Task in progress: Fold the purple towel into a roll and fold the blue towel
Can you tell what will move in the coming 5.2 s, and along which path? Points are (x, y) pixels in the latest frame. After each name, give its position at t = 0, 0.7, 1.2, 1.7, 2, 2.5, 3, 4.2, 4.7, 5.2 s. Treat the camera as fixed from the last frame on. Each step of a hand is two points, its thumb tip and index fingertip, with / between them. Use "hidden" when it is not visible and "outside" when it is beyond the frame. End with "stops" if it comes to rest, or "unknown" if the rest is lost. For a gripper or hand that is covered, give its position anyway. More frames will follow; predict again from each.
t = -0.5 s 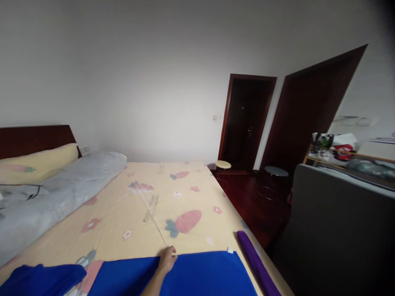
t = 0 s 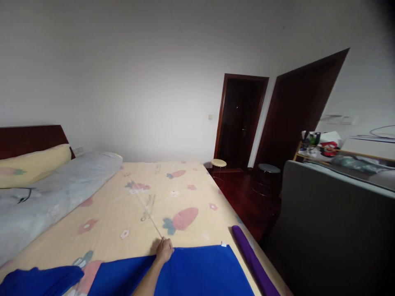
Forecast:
blue towel with white tag: (175, 274) (164, 260) (170, 274) (171, 265) (174, 269) (165, 239) (168, 253) (170, 288) stops
left hand: (175, 247)/(173, 248) (117, 239)/(120, 232) (106, 260)/(110, 246) (111, 255)/(115, 241) (116, 253)/(115, 246) (127, 204)/(126, 209) unknown

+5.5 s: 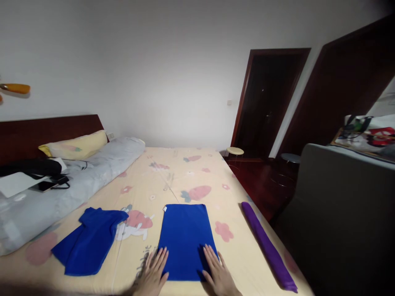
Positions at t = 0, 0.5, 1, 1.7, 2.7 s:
left hand: (166, 270)/(170, 252) (172, 271)/(173, 252) (178, 253)/(184, 237) (173, 236)/(178, 223) (183, 224)/(187, 213)
right hand: (203, 271)/(202, 249) (204, 271)/(202, 251) (185, 253)/(182, 235) (189, 239)/(187, 226) (184, 228)/(182, 218)

